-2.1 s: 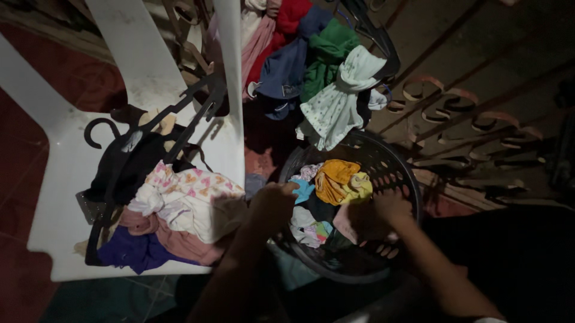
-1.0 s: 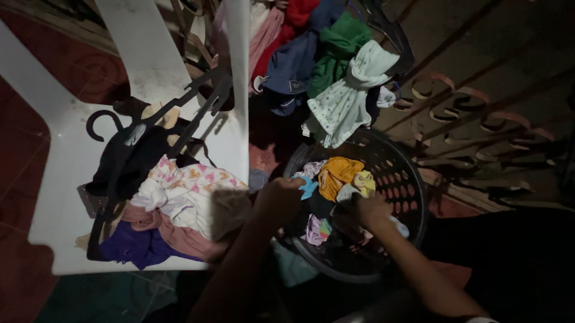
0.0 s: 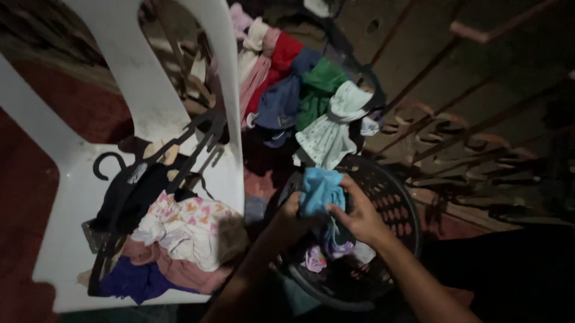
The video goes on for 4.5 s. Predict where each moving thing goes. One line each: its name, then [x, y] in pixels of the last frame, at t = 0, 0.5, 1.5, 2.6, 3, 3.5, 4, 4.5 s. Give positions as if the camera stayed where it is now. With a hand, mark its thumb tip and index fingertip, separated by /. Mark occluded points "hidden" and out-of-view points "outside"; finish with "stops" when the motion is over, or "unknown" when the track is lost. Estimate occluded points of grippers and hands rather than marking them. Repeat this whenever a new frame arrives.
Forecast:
turquoise patterned underwear: [322, 193] [307, 199] [225, 187] [187, 192] [182, 184] [171, 177] [163, 189] [201, 208]
black hanger with knotted clothes: [153, 197] [153, 197] [153, 197] [174, 199] [173, 199] [173, 195] [175, 189] [195, 190]
left hand: [321, 219]/[313, 200] [258, 197]/[261, 170] [261, 190]/[245, 186] [219, 188]/[219, 176] [237, 189]/[242, 186] [207, 201]/[175, 189] [203, 199]/[191, 192] [219, 200]/[208, 194]
right hand: [327, 206]/[329, 182] [384, 173]/[391, 173] [233, 152]/[219, 158] [201, 171]/[207, 166] [202, 181]/[202, 166] [203, 177]/[200, 163] [213, 199]/[207, 183] [220, 219]/[239, 210]

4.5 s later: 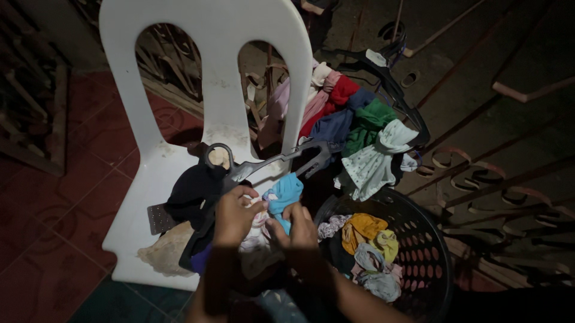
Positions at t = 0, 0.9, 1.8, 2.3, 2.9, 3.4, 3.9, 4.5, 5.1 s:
turquoise patterned underwear: [285, 196] [281, 208] [261, 207] [288, 215] [276, 209] [246, 215] stops
lilac floral underwear: [336, 283] [336, 283] [336, 283] [336, 283] [336, 283] [336, 283] [336, 281] [357, 238] [327, 249]
black hanger with knotted clothes: [249, 193] [249, 191] [226, 181] [248, 186] [226, 192] [217, 195] stops
left hand: [267, 205]/[258, 199] [269, 206]/[264, 191] [249, 194]/[240, 178] [264, 204]/[260, 191] [246, 207]/[232, 197] [288, 195]/[286, 178] [325, 231]/[328, 220] [339, 237]/[334, 230] [333, 224]/[336, 230]
right hand: [269, 220]/[285, 215] [295, 223]/[296, 226] [280, 192]/[278, 200] [317, 227]/[316, 220] [273, 241]/[276, 223] [360, 282]/[353, 270] [348, 281]/[345, 278] [379, 220]/[374, 212] [339, 266]/[326, 240]

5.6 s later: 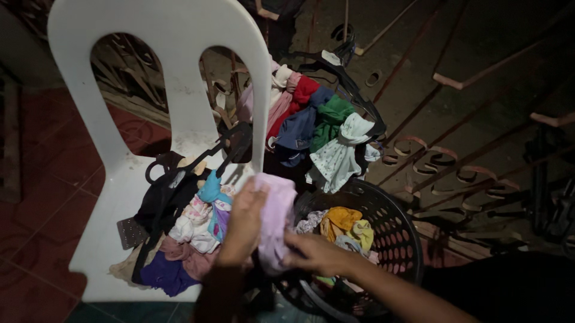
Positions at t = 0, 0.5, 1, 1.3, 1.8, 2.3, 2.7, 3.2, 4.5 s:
turquoise patterned underwear: [216, 205] [216, 205] [216, 205] [216, 205] [216, 205] [216, 205] [216, 205] [216, 205] [238, 219]
lilac floral underwear: [275, 220] [310, 232] [306, 207] [300, 218] [235, 175] [230, 184] [227, 188] [221, 175] [257, 178]
black hanger with knotted clothes: [189, 202] [189, 202] [189, 202] [189, 202] [189, 202] [202, 197] [203, 196] [204, 195] [213, 199]
left hand: [265, 185]/[270, 177] [259, 191]/[254, 194] [267, 185]/[257, 175] [310, 221]/[303, 193] [290, 193]/[284, 178] [254, 191]/[250, 192] [240, 194]/[243, 187] [242, 205]/[246, 199] [239, 193]/[236, 184]
right hand: [285, 261]/[281, 246] [357, 240]/[336, 230] [335, 221]/[345, 225] [282, 185]/[269, 191] [226, 157]/[231, 156] [234, 166]/[236, 162] [225, 170]/[229, 169] [233, 184]/[231, 171] [264, 196]/[255, 183]

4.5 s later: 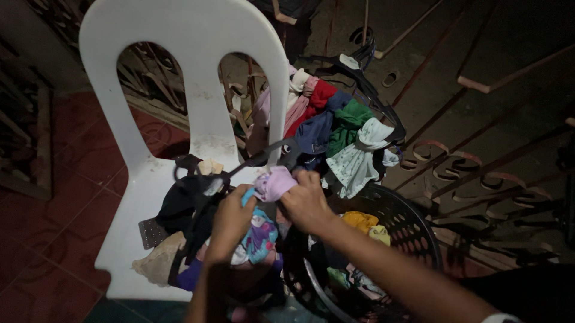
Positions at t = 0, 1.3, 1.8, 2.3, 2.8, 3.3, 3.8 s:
turquoise patterned underwear: [258, 229] [265, 227] [260, 228] [266, 223] [270, 231] [269, 229] [269, 225]
lilac floral underwear: [274, 184] [273, 186] [270, 192] [273, 190] [281, 199] [279, 190] [283, 193]
right hand: [280, 199]/[270, 187] [285, 211]/[284, 209] [277, 228]/[289, 232] [291, 221]/[295, 202] [276, 213]/[277, 187] [288, 209]/[291, 202] [297, 214]/[294, 208]

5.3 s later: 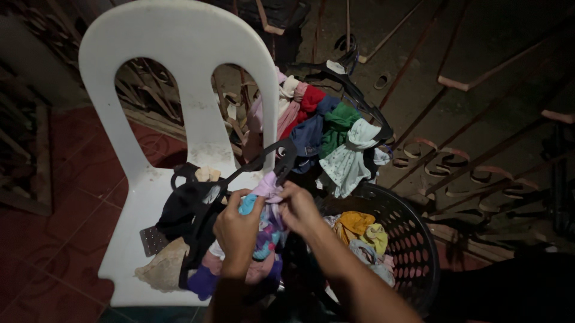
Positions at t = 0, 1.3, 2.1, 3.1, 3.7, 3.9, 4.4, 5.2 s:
turquoise patterned underwear: [261, 229] [261, 233] [266, 237] [263, 235] [256, 239] [257, 241] [256, 247] [248, 251]
lilac floral underwear: [270, 193] [267, 183] [270, 183] [287, 185] [287, 186] [280, 186] [272, 185] [258, 195]
black hanger with knotted clothes: [229, 206] [224, 210] [228, 212] [227, 212] [221, 213] [221, 215] [212, 222] [203, 223]
left hand: [262, 198]/[249, 195] [262, 198]/[248, 197] [259, 194]/[248, 199] [258, 196]/[247, 196] [255, 201]/[243, 200] [252, 201]/[241, 199] [249, 200]/[243, 200] [239, 203]/[220, 196]
right hand: [279, 192]/[273, 181] [273, 186]/[277, 180] [275, 189]/[274, 182] [286, 185]/[292, 161] [290, 188]/[285, 182] [289, 190]/[279, 185] [276, 189]/[271, 188] [370, 265]/[363, 261]

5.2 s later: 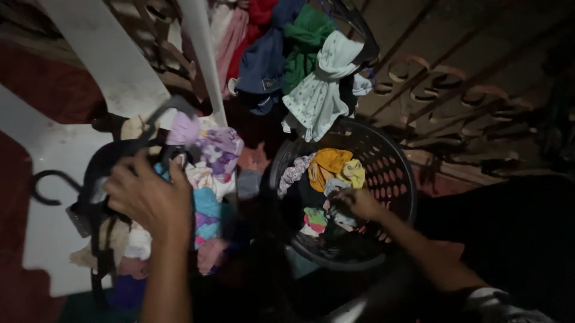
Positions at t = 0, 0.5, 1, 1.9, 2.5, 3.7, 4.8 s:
turquoise patterned underwear: [203, 211] [185, 212] stops
pale gray garment: [340, 199] [340, 199] [357, 179] hidden hidden hidden hidden
light blue garment: hidden hidden [332, 211] [347, 193] [324, 178] [301, 174] [301, 174]
hot pink underwear: hidden hidden hidden hidden hidden [366, 161] [340, 208]
left hand: [176, 159]/[147, 153] [284, 180]/[279, 167] [286, 189]/[282, 180] [297, 194]/[295, 186] [299, 192]/[296, 185] [296, 193]/[301, 182] [302, 210]/[307, 203]
right hand: [346, 199]/[339, 196] [331, 236]/[322, 234] [350, 209]/[341, 204] [368, 182]/[364, 178] [333, 200]/[342, 174] [384, 159]/[377, 159] [366, 166]/[347, 161]

